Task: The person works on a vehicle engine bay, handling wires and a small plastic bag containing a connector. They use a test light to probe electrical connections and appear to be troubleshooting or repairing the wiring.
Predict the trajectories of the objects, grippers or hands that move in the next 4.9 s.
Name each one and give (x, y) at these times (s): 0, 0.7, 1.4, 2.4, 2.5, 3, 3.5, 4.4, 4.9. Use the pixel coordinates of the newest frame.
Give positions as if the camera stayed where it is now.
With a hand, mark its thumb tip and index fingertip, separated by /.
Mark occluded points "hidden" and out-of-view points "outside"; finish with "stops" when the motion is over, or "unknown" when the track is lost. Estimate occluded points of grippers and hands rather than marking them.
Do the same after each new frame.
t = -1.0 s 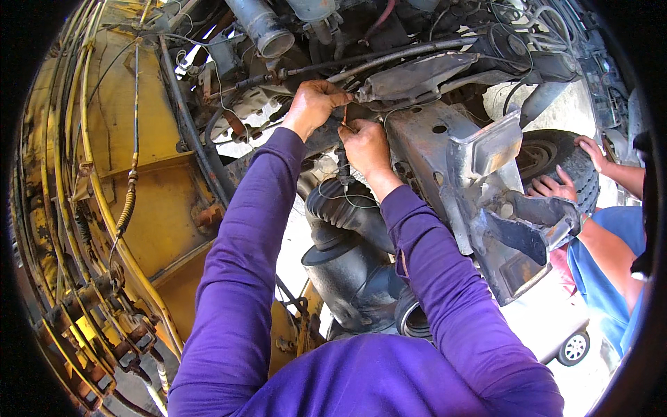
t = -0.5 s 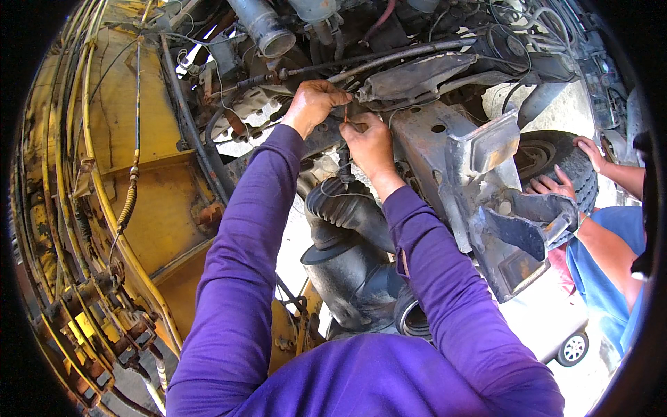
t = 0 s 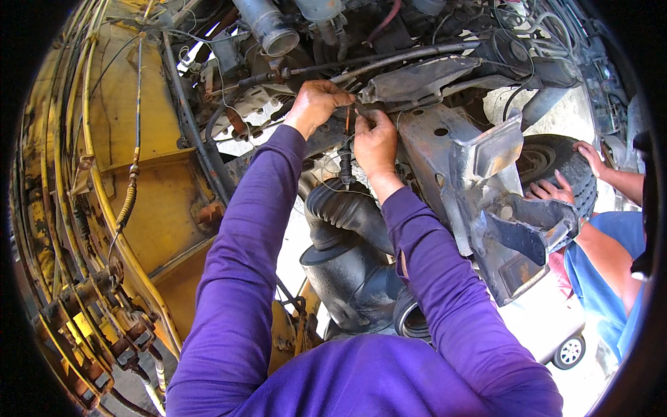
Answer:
left hand: (352, 98)/(348, 98) (352, 98)/(348, 98) (345, 102)/(337, 106) stops
right hand: (360, 117)/(359, 114) (359, 116)/(358, 113) (353, 118)/(355, 119) stops

